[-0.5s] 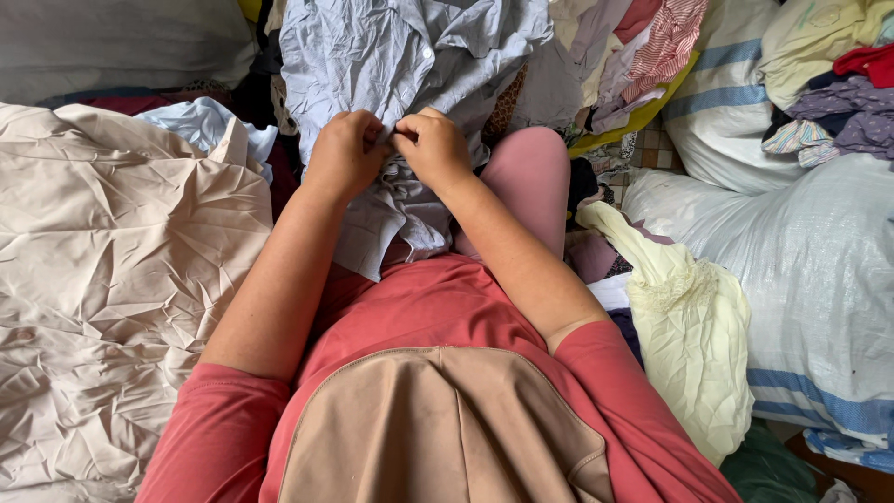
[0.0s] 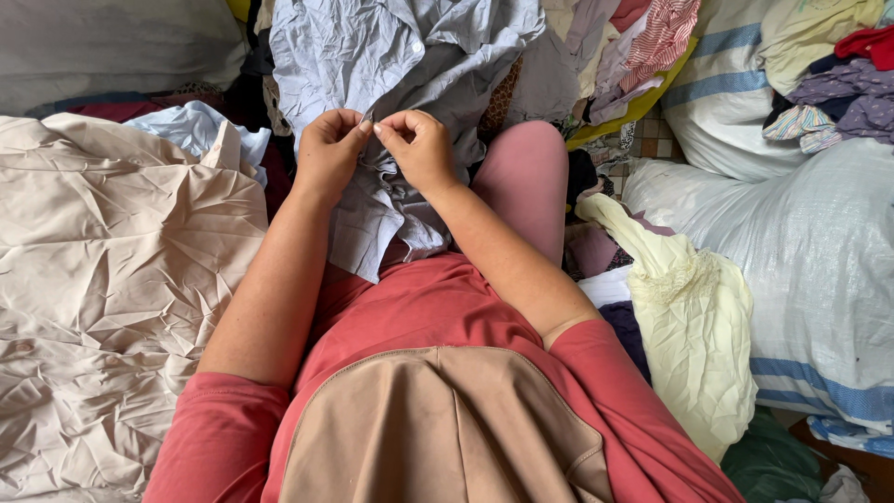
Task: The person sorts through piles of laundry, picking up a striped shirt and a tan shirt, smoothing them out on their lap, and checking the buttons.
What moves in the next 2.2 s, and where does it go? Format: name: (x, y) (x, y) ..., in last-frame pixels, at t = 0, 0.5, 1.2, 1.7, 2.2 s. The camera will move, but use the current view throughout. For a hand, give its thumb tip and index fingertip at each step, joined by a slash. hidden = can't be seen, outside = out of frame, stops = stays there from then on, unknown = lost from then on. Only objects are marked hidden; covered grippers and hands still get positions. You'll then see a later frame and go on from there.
left hand: (367, 124)/(369, 125) (375, 136)/(373, 128) (392, 138)/(374, 127) (363, 128)/(359, 133) (358, 115)/(363, 122)
right hand: (377, 126)/(378, 124) (382, 127)/(383, 134) (373, 183)/(378, 180) (384, 128)/(388, 126) (382, 127)/(381, 125)

